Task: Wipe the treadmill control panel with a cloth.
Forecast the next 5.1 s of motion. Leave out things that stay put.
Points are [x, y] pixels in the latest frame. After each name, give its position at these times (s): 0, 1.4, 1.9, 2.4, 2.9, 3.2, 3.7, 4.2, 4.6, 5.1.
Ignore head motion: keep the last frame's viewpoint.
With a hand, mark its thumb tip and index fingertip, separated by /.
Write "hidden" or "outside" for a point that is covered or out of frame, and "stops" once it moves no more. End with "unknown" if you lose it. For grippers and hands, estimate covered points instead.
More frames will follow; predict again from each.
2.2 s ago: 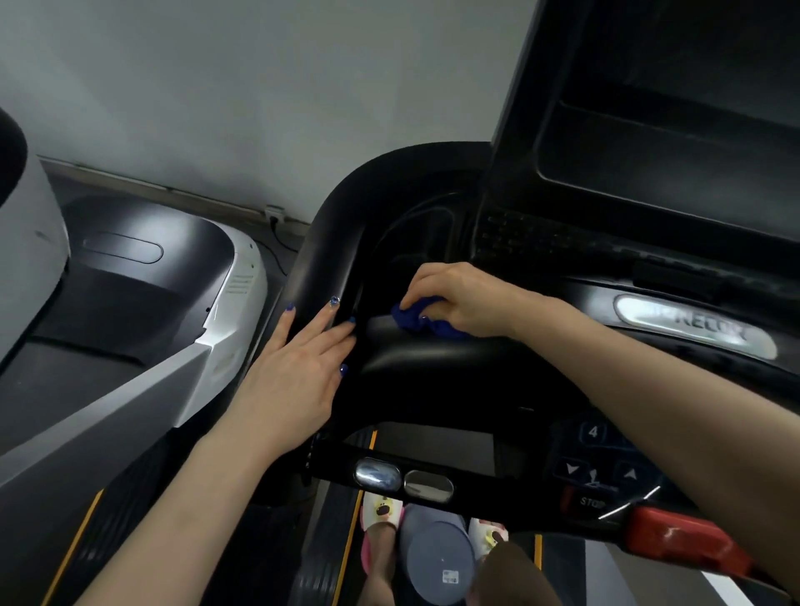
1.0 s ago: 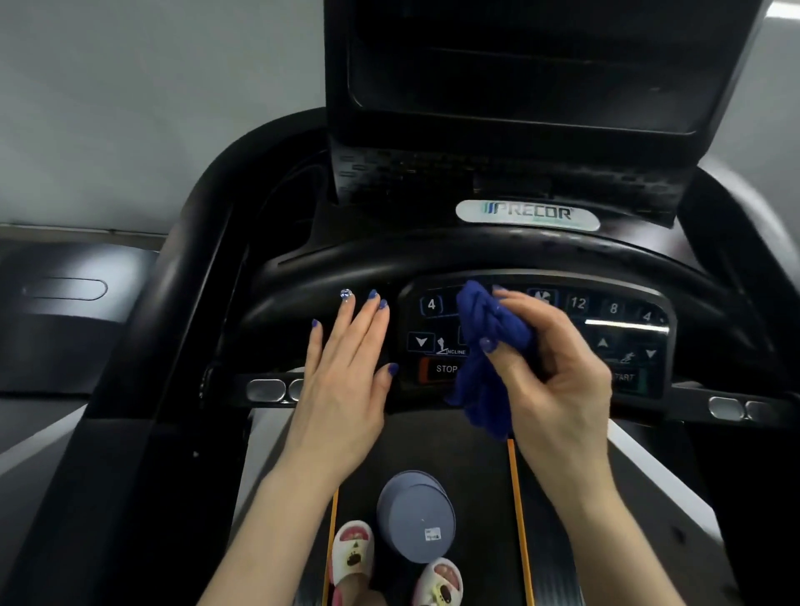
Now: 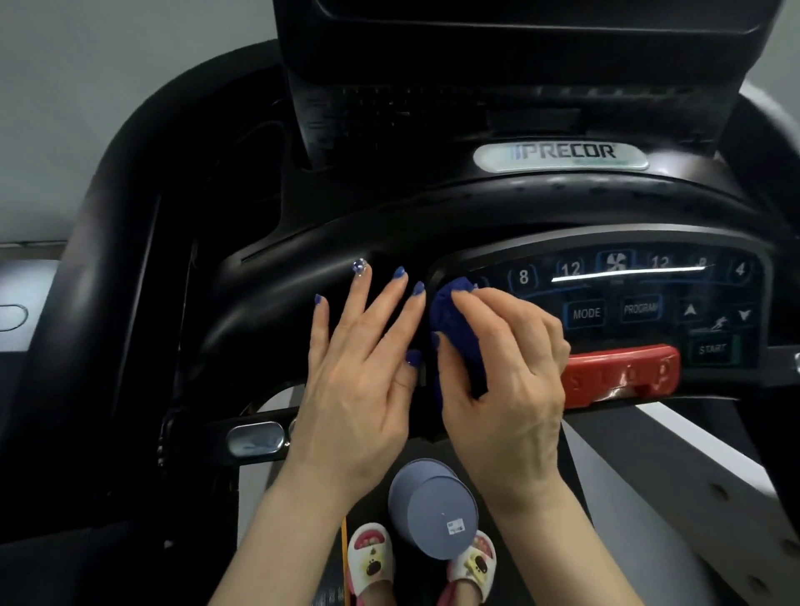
blue cloth: [452, 319] [454, 313] [456, 309] [450, 372] [446, 386] [452, 388] [471, 395] [469, 350] [472, 328] [499, 293]
left hand: [401, 349]/[411, 286] [400, 325]/[425, 266] [394, 326]/[421, 267] [389, 323]/[423, 268] [419, 331]/[421, 264] [421, 331]/[420, 262] [422, 333]/[421, 264] [419, 333]/[420, 264] [425, 333]/[422, 262] [428, 334]/[432, 259]
right hand: [453, 328]/[465, 293] [451, 315]/[458, 296] [459, 311]/[462, 299] [454, 371]/[455, 360] [455, 387]/[452, 377] [466, 386]/[460, 377] [476, 399]/[475, 387] [474, 354]/[474, 347] [478, 326]/[479, 318] [493, 296]/[500, 279]

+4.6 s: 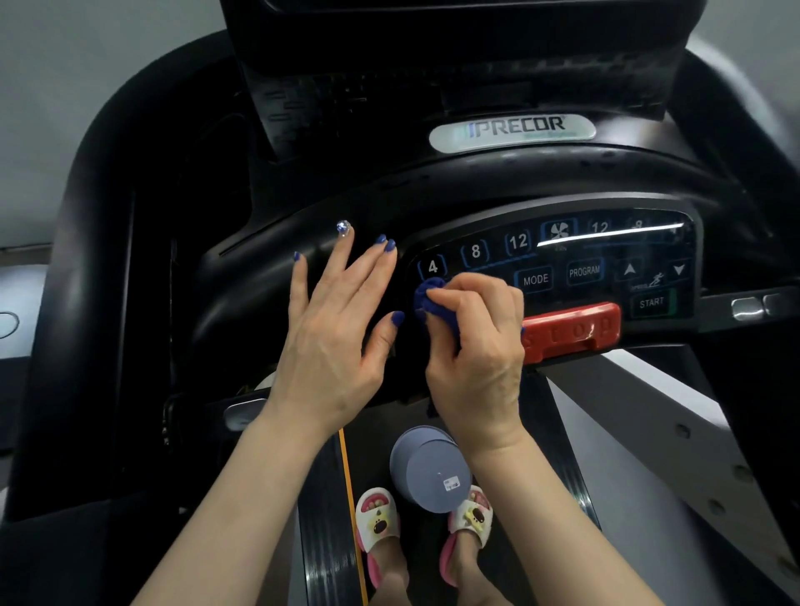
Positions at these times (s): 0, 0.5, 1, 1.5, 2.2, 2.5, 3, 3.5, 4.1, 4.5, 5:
blue cloth: [432, 301] [454, 268] [450, 269] [454, 294] [453, 329] [452, 336] [472, 354] [482, 335] [483, 296] [465, 249] [504, 240]
left hand: [390, 309]/[383, 245] [394, 310]/[392, 242] [398, 311]/[391, 243] [397, 311]/[393, 243] [400, 310]/[390, 241] [398, 311]/[389, 240] [399, 310]/[388, 241] [399, 311]/[388, 241] [397, 311]/[407, 244] stops
right hand: [438, 299]/[439, 292] [448, 271]/[454, 255] [455, 266]/[457, 253] [459, 301]/[463, 282] [447, 331]/[461, 315] [459, 337]/[461, 326] [481, 361]/[480, 354] [494, 337]/[489, 333] [495, 298]/[491, 292] [476, 248]/[475, 244] [513, 237]/[514, 230]

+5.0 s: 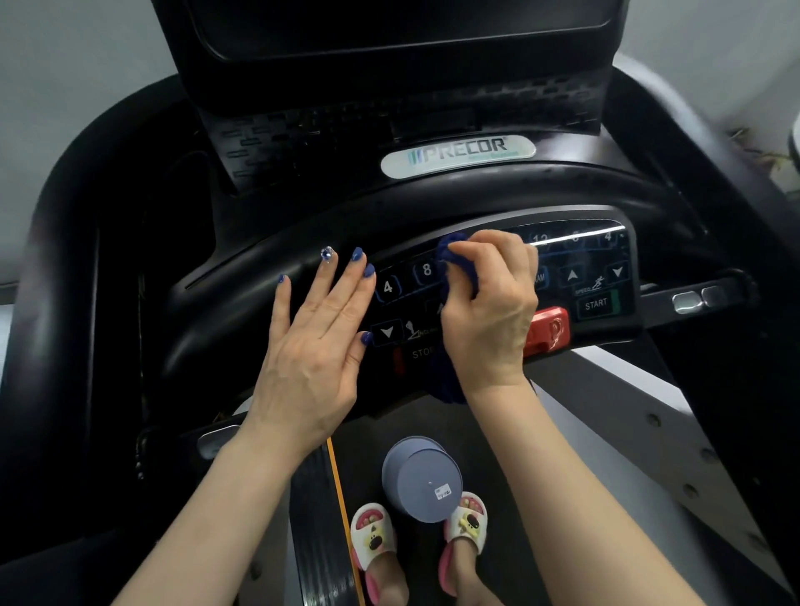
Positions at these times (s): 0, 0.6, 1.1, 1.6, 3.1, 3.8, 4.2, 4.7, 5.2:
blue cloth: [452, 257] [453, 288] [504, 320] [461, 347] [480, 349] [488, 336] [526, 335] [548, 315] [557, 342]
left hand: [358, 329]/[363, 266] [376, 325]/[388, 263] [374, 327]/[388, 263] [376, 328]/[387, 264] [419, 328]/[413, 254] [448, 326]/[432, 244] [449, 326]/[431, 245] [446, 327]/[431, 248] [440, 327]/[429, 248]
right hand: [460, 254]/[460, 248] [472, 291]/[464, 280] [518, 299]/[512, 297] [477, 347]/[471, 348] [496, 353]/[490, 346] [508, 335]/[501, 331] [539, 339]/[539, 330] [562, 319]/[561, 308] [567, 349]/[569, 335]

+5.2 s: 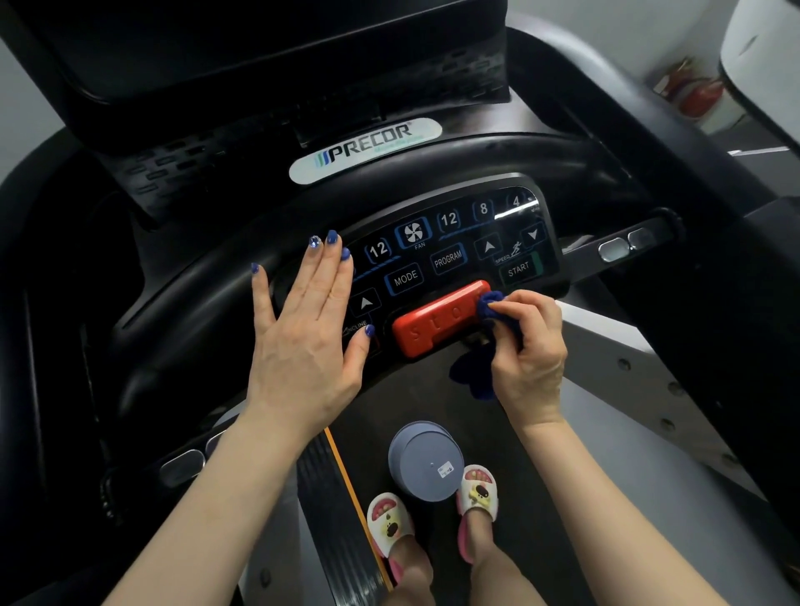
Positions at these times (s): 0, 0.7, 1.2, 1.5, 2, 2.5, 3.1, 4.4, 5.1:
blue cloth: [489, 312] [397, 285] [413, 281] [409, 280] [386, 252] [374, 240] [406, 234] [427, 279] [449, 274]
left hand: [364, 321]/[338, 248] [354, 318]/[326, 246] [349, 317]/[326, 245] [350, 318]/[325, 246] [353, 320]/[327, 247] [354, 321]/[328, 247] [374, 304]/[344, 235] [371, 306]/[344, 235] [393, 300]/[358, 223]
right hand: [499, 317]/[498, 304] [405, 290]/[402, 282] [425, 276]/[421, 276] [418, 276]/[417, 273] [396, 253]/[395, 247] [381, 238]/[379, 234] [416, 240]/[415, 220] [433, 275]/[429, 280] [458, 266]/[451, 263]

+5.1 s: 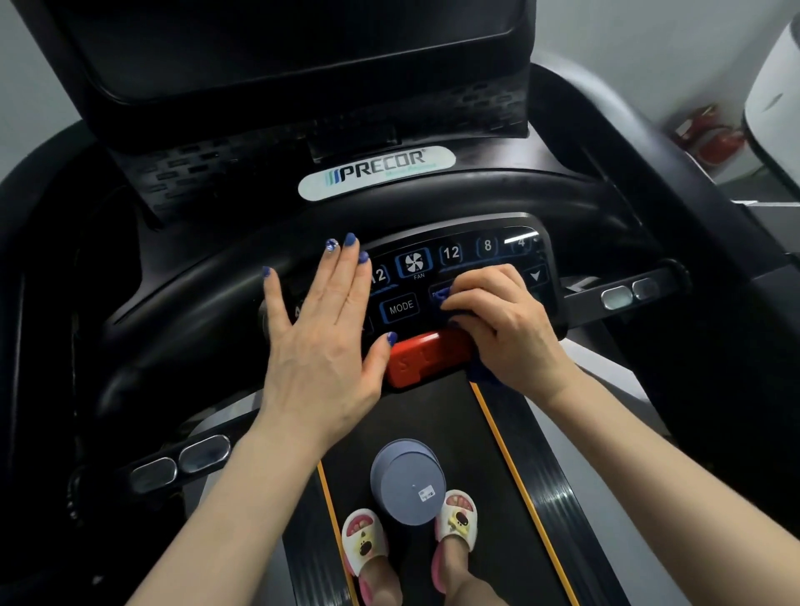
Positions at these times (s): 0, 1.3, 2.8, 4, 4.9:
blue cloth: [446, 307] [434, 244] [465, 286] [495, 322] [526, 306]
left hand: [386, 329]/[358, 249] [395, 325]/[368, 250] [422, 309]/[403, 236] [454, 306]/[435, 229] [452, 307]/[435, 229]
right hand: [455, 301]/[450, 297] [441, 245]/[440, 240] [481, 293]/[474, 282] [507, 334]/[506, 323] [527, 314]/[534, 305]

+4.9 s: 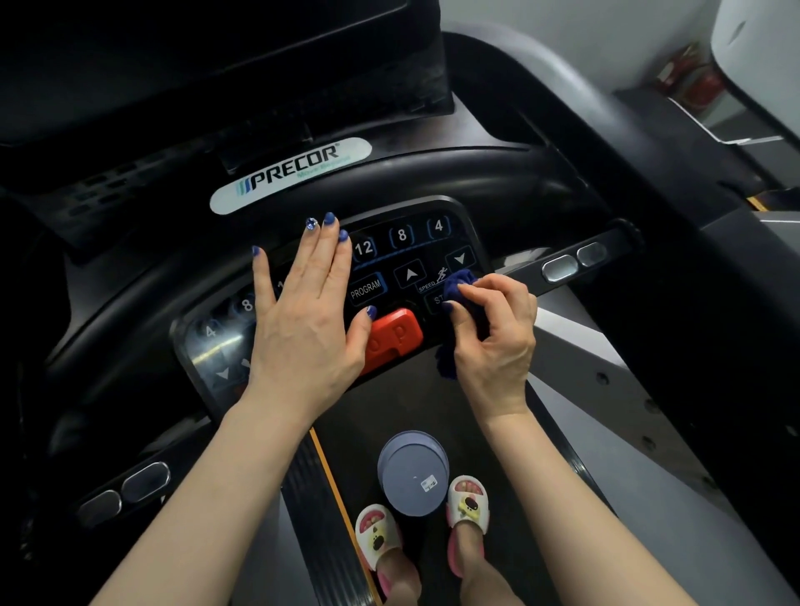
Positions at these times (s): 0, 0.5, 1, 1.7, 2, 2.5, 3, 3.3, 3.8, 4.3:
blue cloth: [455, 291] [463, 285] [461, 270] [426, 265] [409, 262] [385, 255] [363, 245] [353, 238] [422, 219] [446, 217]
left hand: [368, 304]/[338, 226] [367, 303]/[338, 227] [367, 303]/[338, 229] [362, 300]/[334, 227] [362, 302]/[334, 229] [346, 299]/[317, 229] [344, 302]/[319, 231] [344, 304]/[321, 232] [362, 296]/[324, 223] [381, 296]/[352, 226]
right hand: [457, 299]/[464, 289] [470, 286]/[472, 279] [465, 269]/[468, 265] [434, 274]/[434, 267] [416, 269]/[417, 262] [398, 257]/[397, 245] [370, 239]/[369, 234] [361, 235]/[358, 232] [427, 221]/[424, 212] [456, 212]/[455, 209]

